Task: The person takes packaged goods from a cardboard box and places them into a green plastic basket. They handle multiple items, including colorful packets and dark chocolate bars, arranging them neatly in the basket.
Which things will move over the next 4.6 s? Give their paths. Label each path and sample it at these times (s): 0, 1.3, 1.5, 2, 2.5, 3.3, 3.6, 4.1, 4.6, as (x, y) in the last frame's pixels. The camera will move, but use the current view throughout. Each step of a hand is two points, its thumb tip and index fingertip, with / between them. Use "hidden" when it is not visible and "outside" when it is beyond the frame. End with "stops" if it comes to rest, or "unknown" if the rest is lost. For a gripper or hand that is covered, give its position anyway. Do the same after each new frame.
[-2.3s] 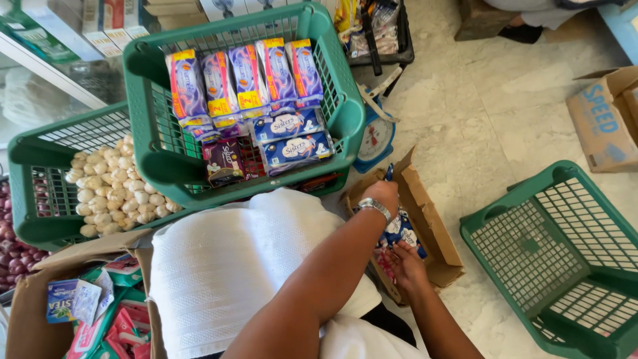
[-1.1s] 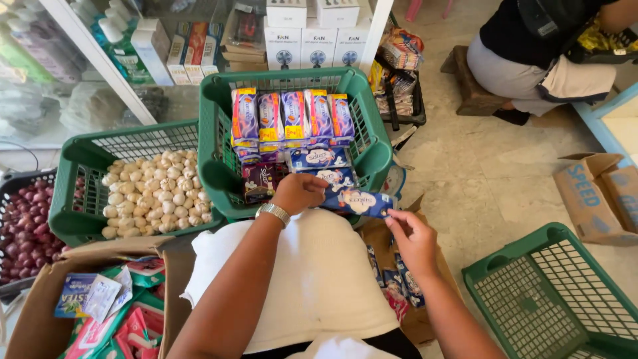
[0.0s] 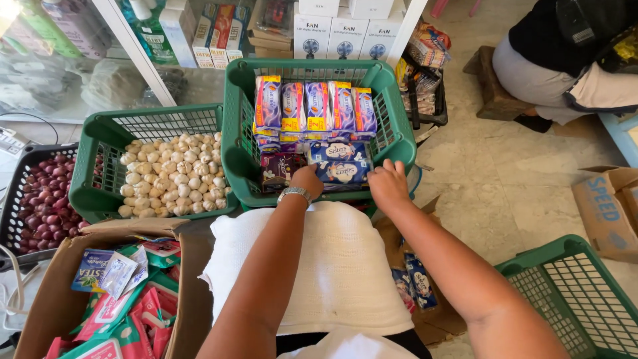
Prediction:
blue Sisters pad pack: (342, 173) (336, 172) (337, 169) (340, 156) (341, 174) stops
blue Sisters pad pack: (420, 281) (420, 281) (420, 281) (420, 281) (420, 281) (425, 264) (423, 262) (425, 260) (428, 259)
left hand: (318, 182)/(316, 166) (335, 187)/(329, 166) (335, 178)/(331, 161) (365, 155)/(368, 139) (471, 230)/(473, 220) (429, 239)/(432, 234) (421, 241)/(422, 233) (422, 240)/(420, 239) (431, 230)/(432, 230)
right hand: (375, 179)/(372, 179) (352, 174)/(350, 161) (357, 171)/(355, 157) (441, 211)/(443, 196) (465, 236)/(470, 225) (422, 286)/(442, 275) (425, 278)/(437, 266) (427, 269)/(442, 255) (433, 275)/(434, 273)

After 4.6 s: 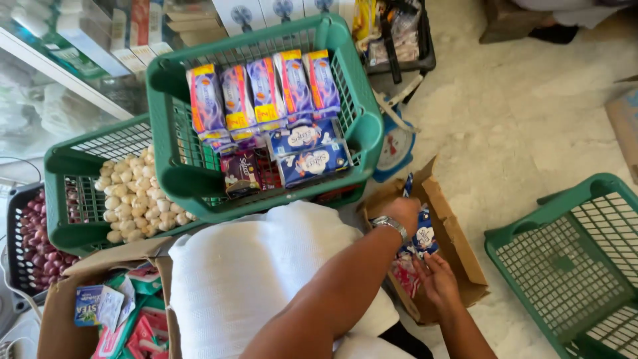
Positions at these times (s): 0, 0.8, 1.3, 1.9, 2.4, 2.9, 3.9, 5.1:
blue Sisters pad pack: (424, 233) (413, 231) (311, 183) (270, 142) (276, 139) (280, 136) (281, 131) (293, 140)
left hand: (414, 212)/(416, 210) (407, 208)/(407, 200) (276, 167)/(282, 159) (247, 153)/(242, 140) (263, 149)/(253, 142) (267, 149)/(261, 140) (270, 142)/(255, 125) (397, 241)/(407, 231)
right hand: (428, 253)/(429, 249) (416, 246)/(419, 243) (356, 226)/(360, 204) (298, 162)/(309, 133) (297, 153)/(309, 130) (300, 152)/(297, 135) (295, 160)/(292, 130) (386, 245)/(386, 236)

